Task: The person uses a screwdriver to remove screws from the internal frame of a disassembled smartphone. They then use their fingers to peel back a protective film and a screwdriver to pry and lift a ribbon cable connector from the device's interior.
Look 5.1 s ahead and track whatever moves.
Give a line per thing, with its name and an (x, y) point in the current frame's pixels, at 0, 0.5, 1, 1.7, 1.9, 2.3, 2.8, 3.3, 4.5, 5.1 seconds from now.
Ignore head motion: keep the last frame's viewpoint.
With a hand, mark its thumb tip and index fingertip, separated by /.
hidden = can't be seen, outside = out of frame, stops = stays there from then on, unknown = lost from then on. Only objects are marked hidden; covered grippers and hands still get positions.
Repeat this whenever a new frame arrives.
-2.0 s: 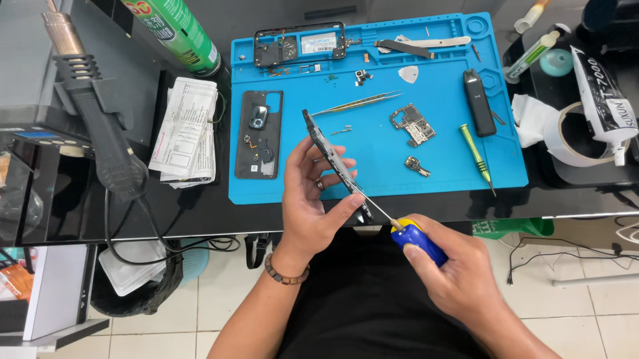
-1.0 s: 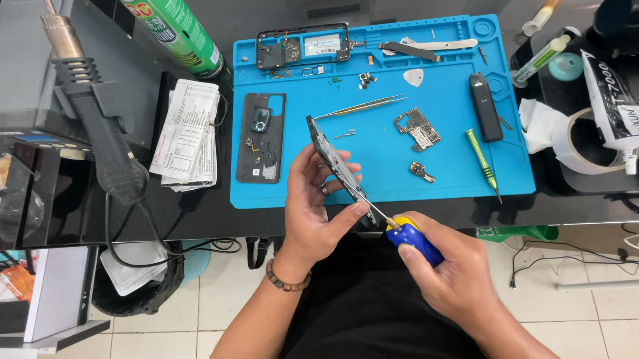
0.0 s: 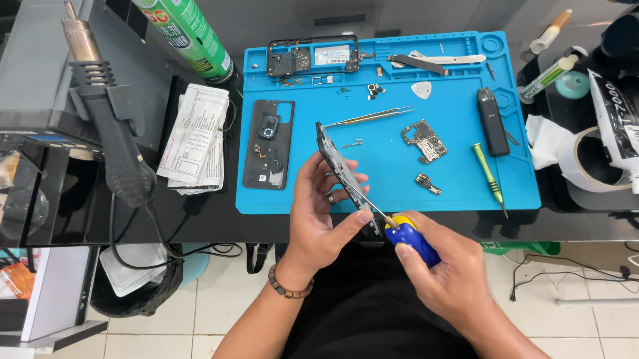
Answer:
blue and yellow electric screwdriver: (408, 238) (405, 238) (407, 236) (408, 239) (406, 235) (408, 236) (432, 235) (427, 251) (416, 249) (412, 245)
right hand: (402, 250)/(400, 224) (400, 250)/(396, 222) (402, 251)/(400, 222) (402, 252)/(403, 222) (400, 249)/(397, 221) (403, 249)/(402, 221) (428, 249)/(424, 220) (423, 264)/(410, 239) (411, 261)/(406, 234) (407, 258)/(401, 232)

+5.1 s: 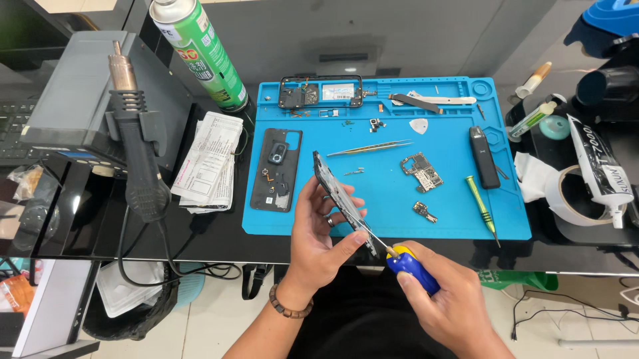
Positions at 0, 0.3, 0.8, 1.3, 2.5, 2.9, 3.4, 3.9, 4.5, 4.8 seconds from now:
blue and yellow electric screwdriver: (409, 267) (419, 262) (414, 268) (421, 265) (427, 278) (435, 280) (432, 277) (421, 273) (414, 268) (416, 276)
right hand: (405, 280)/(399, 255) (417, 274)/(411, 249) (411, 280)/(400, 255) (415, 278)/(408, 252) (423, 290)/(412, 266) (431, 291)/(421, 270) (428, 289)/(418, 266) (417, 285)/(409, 262) (408, 280)/(403, 255) (411, 288)/(404, 263)

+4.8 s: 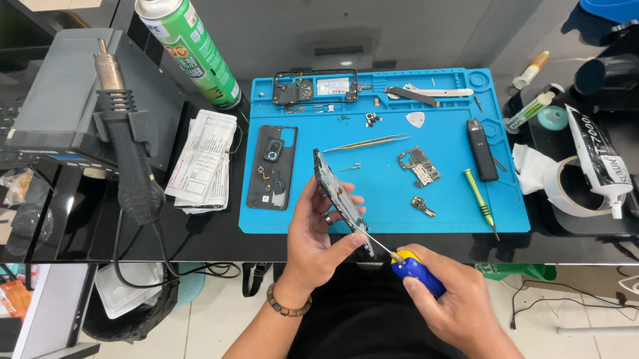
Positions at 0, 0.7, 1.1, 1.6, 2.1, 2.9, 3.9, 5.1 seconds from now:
smartphone screen frame with grey metal backing: (341, 200) (340, 201) (343, 204) (343, 203) (342, 209) (345, 211) (348, 213) (339, 212)
blue and yellow electric screwdriver: (415, 271) (406, 266) (406, 263) (404, 259) (415, 264) (401, 261) (404, 256) (418, 254)
left hand: (364, 242)/(329, 179) (362, 243)/(330, 179) (364, 245)/(326, 179) (365, 244)/(329, 178) (355, 243)/(347, 187) (331, 234)/(356, 192) (335, 239)/(354, 195) (313, 222)/(355, 195)
right hand: (410, 284)/(403, 259) (401, 278)/(395, 253) (401, 275)/(397, 248) (399, 271)/(394, 243) (411, 277)/(404, 247) (395, 271)/(389, 248) (398, 267)/(393, 243) (411, 263)/(407, 240)

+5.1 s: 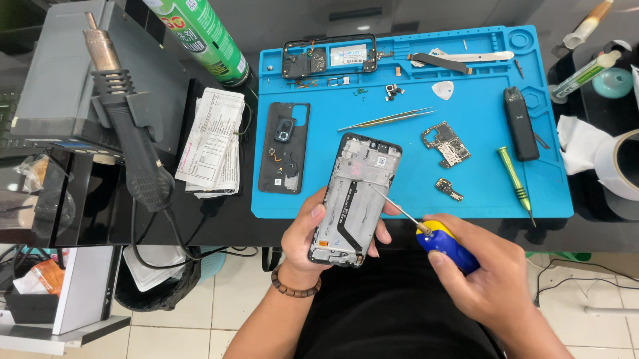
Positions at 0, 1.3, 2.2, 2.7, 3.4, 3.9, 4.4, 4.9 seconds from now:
smartphone screen frame with grey metal backing: (354, 200) (369, 210) (369, 210) (369, 209) (350, 204) (350, 204) (346, 203) (344, 201)
blue and yellow electric screwdriver: (443, 245) (456, 231) (459, 234) (477, 248) (425, 281) (420, 282) stops
left hand: (326, 212)/(373, 181) (342, 216)/(391, 209) (341, 219)/(388, 211) (387, 255)/(359, 155) (378, 226)/(342, 192) (378, 226)/(340, 196) (374, 222)/(337, 194) (374, 220)/(335, 194)
right hand: (434, 255)/(431, 229) (448, 242)/(451, 212) (451, 247)/(449, 216) (470, 261)/(463, 231) (421, 293)/(412, 263) (412, 294)/(407, 265) stops

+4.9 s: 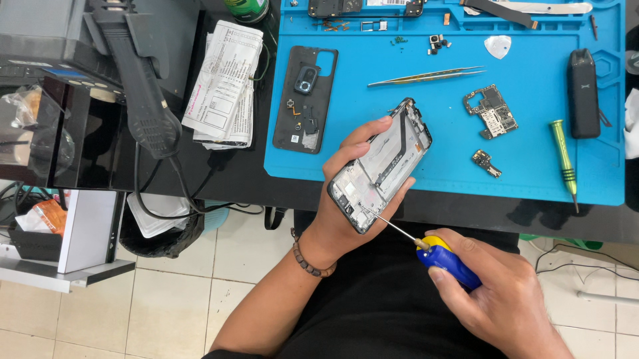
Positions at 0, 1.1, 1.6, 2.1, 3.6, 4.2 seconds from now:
smartphone screen frame with grey metal backing: (380, 166) (383, 167) (369, 186) (458, 233) (376, 222) (388, 217)
blue and yellow electric screwdriver: (443, 260) (444, 260) (480, 257) (622, 306) (540, 265) (547, 271)
left hand: (410, 190)/(374, 155) (412, 194)/(378, 155) (409, 201)/(360, 147) (429, 243)/(419, 200) (335, 235)/(422, 178) (344, 220)/(430, 186)
right hand: (434, 273)/(433, 242) (435, 270)/(432, 242) (481, 272)/(469, 237) (526, 299)/(609, 278) (498, 255)/(536, 247) (503, 268)/(528, 255)

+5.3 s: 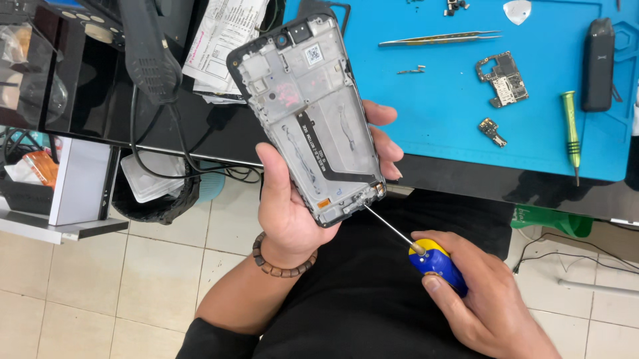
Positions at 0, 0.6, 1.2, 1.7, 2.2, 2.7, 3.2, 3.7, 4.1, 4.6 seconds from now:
smartphone screen frame with grey metal backing: (308, 122) (313, 121) (322, 111) (314, 116) (302, 126) (297, 133) (298, 146) (298, 159) (328, 121) (333, 137)
blue and yellow electric screwdriver: (434, 263) (434, 255) (434, 249) (432, 249) (427, 247) (427, 245) (429, 245) (427, 247) (442, 251) (473, 236)
left hand: (263, 156)/(360, 102) (270, 160)/(362, 102) (283, 149)/(369, 100) (278, 160)/(364, 104) (273, 182)/(356, 116) (275, 197)/(359, 124) (281, 219)/(351, 132) (282, 233)/(352, 133) (294, 157)/(373, 98) (324, 191)/(366, 107)
right hand: (428, 279)/(418, 243) (435, 269)/(419, 237) (434, 262)/(415, 235) (428, 259)/(419, 241) (425, 259)/(416, 236) (427, 257)/(417, 235) (427, 256)/(418, 235) (426, 258)/(418, 233) (440, 264)/(425, 237) (465, 250)/(445, 218)

